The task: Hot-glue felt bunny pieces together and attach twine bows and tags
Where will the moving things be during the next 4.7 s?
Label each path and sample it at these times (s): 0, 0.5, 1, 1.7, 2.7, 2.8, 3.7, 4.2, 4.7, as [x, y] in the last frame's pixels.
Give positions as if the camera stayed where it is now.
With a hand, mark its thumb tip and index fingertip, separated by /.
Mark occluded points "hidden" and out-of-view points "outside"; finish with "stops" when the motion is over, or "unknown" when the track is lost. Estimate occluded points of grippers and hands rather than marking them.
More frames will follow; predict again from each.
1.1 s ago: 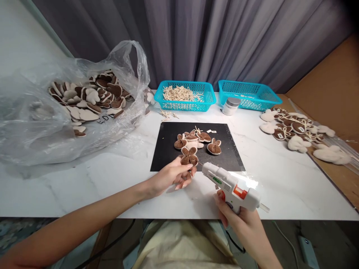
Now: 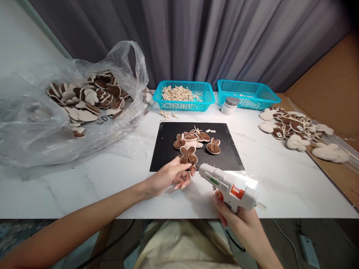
white hot glue gun with orange trigger: [232, 190] [233, 189] [234, 188] [233, 185] [260, 154] [264, 154] [261, 157] [259, 160] [259, 160]
small white printed tag: [208, 131] [208, 131] [208, 131] [208, 131] [208, 131] [208, 131] [207, 131] [205, 156] [204, 171]
right hand: [216, 197]/[222, 214] [218, 196]/[222, 209] [218, 196]/[217, 201] [220, 196]/[217, 199] [255, 154]/[253, 180] [261, 150]/[261, 177] [212, 130]/[206, 130] [211, 159]/[204, 158] [206, 173]/[205, 166]

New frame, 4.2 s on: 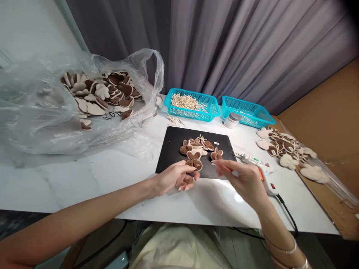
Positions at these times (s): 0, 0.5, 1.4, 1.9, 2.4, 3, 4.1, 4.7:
brown and cream felt bunny: [194, 161] [196, 162] [199, 166] [199, 167] [199, 167] [200, 167] [202, 171] [202, 170]
small white printed tag: [214, 162] [211, 176] [205, 176] [202, 176] [202, 175] [203, 175] [205, 177] [205, 178]
left hand: [199, 167]/[196, 171] [200, 167]/[202, 168] [202, 174]/[204, 171] [203, 176]/[203, 172] [203, 176]/[204, 172] [203, 175]/[207, 176] [203, 175]/[207, 180] [204, 175]/[207, 180]
right hand: [220, 166]/[213, 164] [215, 179]/[212, 172] [208, 176]/[209, 178] [204, 176]/[206, 180] [205, 175]/[211, 178] [203, 174]/[204, 175] [209, 172]/[209, 182] [209, 178]/[208, 182]

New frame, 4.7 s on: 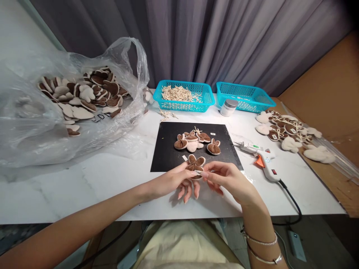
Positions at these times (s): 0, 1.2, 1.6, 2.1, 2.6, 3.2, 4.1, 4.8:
brown and cream felt bunny: [196, 166] [196, 169] [196, 173] [192, 168] [192, 166] [190, 161] stops
small white printed tag: [199, 173] [200, 177] [200, 181] [196, 175] [196, 171] hidden hidden hidden
cream twine bow: [197, 132] [197, 132] [197, 132] [196, 131] [201, 146] [203, 161] [204, 162] [201, 159]
left hand: [198, 171]/[203, 175] [202, 175]/[203, 179] [202, 181]/[199, 186] [199, 176]/[194, 183] [198, 172]/[196, 180] [198, 166]/[194, 175] [196, 165]/[193, 175] [195, 163]/[192, 172]
right hand: [202, 174]/[203, 177] [201, 177]/[202, 180] [208, 148]/[209, 153] [202, 130]/[194, 130] [208, 145]/[205, 141] [208, 156]/[204, 158] [210, 158]/[207, 162] [209, 157]/[208, 159]

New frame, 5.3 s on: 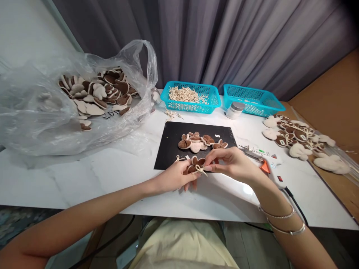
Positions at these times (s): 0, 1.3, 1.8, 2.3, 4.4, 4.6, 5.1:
white hot glue gun with orange trigger: [270, 164] [270, 164] [270, 164] [270, 164] hidden [272, 170] [266, 181]
brown and cream felt bunny: [184, 143] [184, 143] [184, 143] [184, 143] [180, 144] [187, 157] [201, 170]
cream twine bow: [200, 170] [198, 162] [197, 161] [196, 161] hidden hidden hidden
left hand: [204, 174]/[202, 173] [202, 167]/[200, 171] [200, 164]/[195, 167] [200, 163]/[197, 166] [186, 145]/[182, 145] [183, 154]/[187, 156] [208, 179]/[203, 173]
right hand: [205, 167]/[206, 170] [205, 163]/[203, 160] stops

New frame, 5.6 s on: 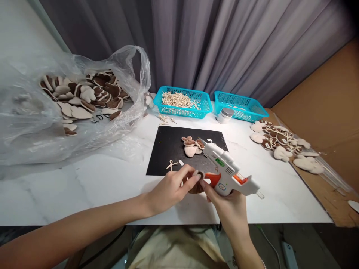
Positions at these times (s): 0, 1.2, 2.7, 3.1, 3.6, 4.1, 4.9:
white hot glue gun with orange trigger: [228, 173] [246, 177] [232, 195] [232, 194] [232, 195] [232, 192] [235, 201]
brown and cream felt bunny: [196, 183] [196, 174] [194, 169] [194, 169] [194, 169] [193, 168] [193, 164]
left hand: [197, 177]/[196, 181] [202, 175]/[200, 173] [203, 175]/[199, 171] [203, 175]/[198, 171] [203, 175]/[199, 171] [201, 174]/[198, 169] [198, 171]/[196, 166]
right hand: [203, 180]/[206, 177] [227, 180]/[224, 177] [218, 204]/[214, 204] [219, 204]/[215, 205] [219, 204]/[216, 205] [220, 200]/[216, 203] [221, 208]/[216, 209]

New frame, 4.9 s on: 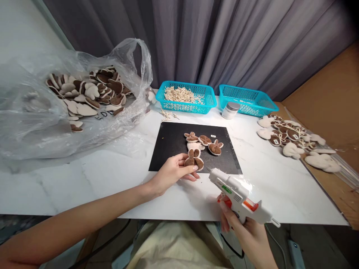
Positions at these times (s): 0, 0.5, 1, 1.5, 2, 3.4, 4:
right hand: [223, 205]/[219, 206] [220, 206]/[218, 209] [221, 204]/[218, 206] [221, 203]/[218, 205] [222, 202]/[219, 205] [221, 203]/[220, 211] [222, 202]/[221, 213]

